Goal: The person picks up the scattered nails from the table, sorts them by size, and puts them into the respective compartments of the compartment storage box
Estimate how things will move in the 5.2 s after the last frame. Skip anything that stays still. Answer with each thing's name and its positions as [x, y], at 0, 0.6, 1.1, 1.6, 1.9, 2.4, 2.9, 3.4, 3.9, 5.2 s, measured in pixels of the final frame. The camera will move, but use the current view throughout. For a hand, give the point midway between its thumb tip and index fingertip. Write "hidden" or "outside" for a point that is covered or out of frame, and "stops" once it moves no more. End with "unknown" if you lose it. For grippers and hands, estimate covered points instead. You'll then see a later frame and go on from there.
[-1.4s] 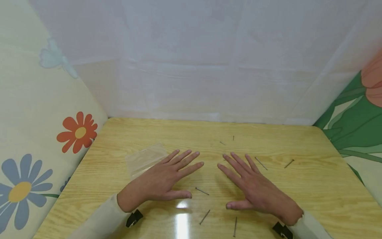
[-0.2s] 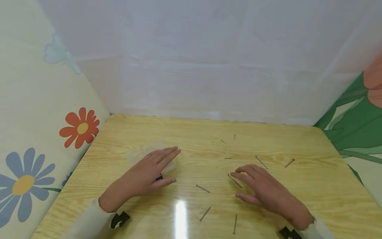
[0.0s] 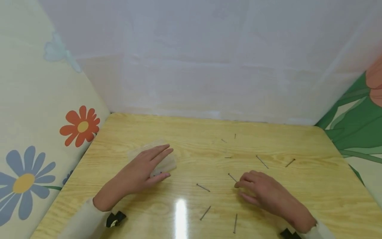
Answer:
long dark metal nail: [235, 223] [235, 223] [235, 223] [232, 222] [232, 220] [230, 218] [226, 199] [196, 178] [171, 166] [145, 175]
left hand: [164, 161] [142, 163] [139, 168] [139, 172] [141, 171] stops
right hand: [231, 192] [230, 212] [229, 218] [229, 219] [232, 220] [232, 219] [226, 201] [199, 179] [173, 167] [178, 169]

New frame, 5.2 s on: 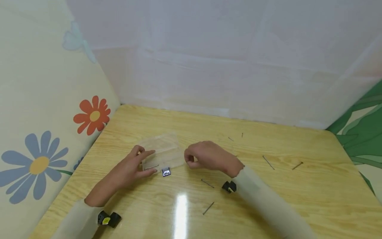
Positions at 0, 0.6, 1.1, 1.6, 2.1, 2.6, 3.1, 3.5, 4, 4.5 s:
long dark metal nail: [208, 208] [208, 208] [208, 208] [208, 209] [206, 210] [200, 196] [178, 172] [166, 164] [154, 161] [152, 167]
right hand: [184, 164] [201, 186] [206, 205] [209, 206] [207, 209] [201, 195] [181, 173] [171, 165] [159, 161] [162, 162]

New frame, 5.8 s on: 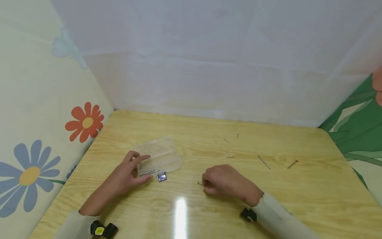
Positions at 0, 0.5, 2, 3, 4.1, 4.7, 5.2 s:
long dark metal nail: [203, 185] [203, 187] [197, 184] [165, 169] [147, 170] stops
right hand: [200, 188] [203, 189] [199, 185] [169, 170] [152, 170] [151, 169] [166, 169]

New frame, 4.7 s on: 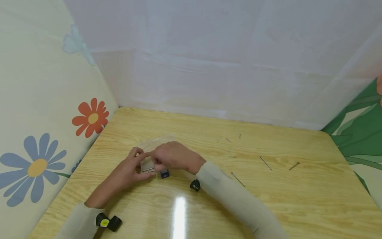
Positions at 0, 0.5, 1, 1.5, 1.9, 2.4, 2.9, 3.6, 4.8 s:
long dark metal nail: [238, 179] [238, 179] [238, 179] [238, 179] [238, 179] [238, 179] [238, 179] [238, 179] [226, 173]
right hand: [153, 165] [168, 166] [185, 168] [217, 169] [236, 175] [238, 183] [240, 184] [241, 184] [231, 177]

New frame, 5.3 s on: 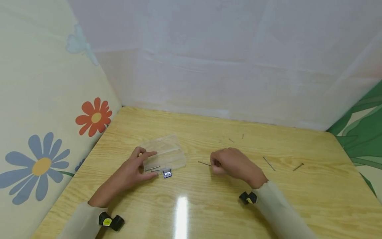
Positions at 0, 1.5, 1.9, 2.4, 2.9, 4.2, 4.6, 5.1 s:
long dark metal nail: [205, 164] [191, 161] [187, 158] [173, 151] [163, 155] [153, 168] stops
right hand: [211, 167] [191, 162] [188, 159] [176, 153] [167, 155] [191, 162] [215, 165] [246, 166]

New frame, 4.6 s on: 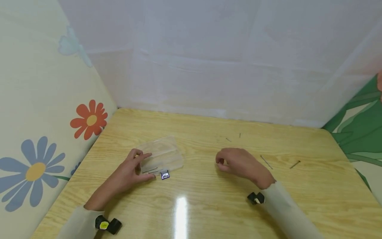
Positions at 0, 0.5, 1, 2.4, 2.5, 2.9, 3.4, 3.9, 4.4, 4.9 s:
long dark metal nail: [266, 162] [266, 162] [266, 162] [263, 166] [263, 165] [252, 163] [220, 162] [187, 159] [170, 158] [158, 159]
right hand: [212, 165] [243, 165] [261, 168] [265, 172] [264, 172] [254, 170] [223, 167] [194, 162] [177, 159] [165, 158]

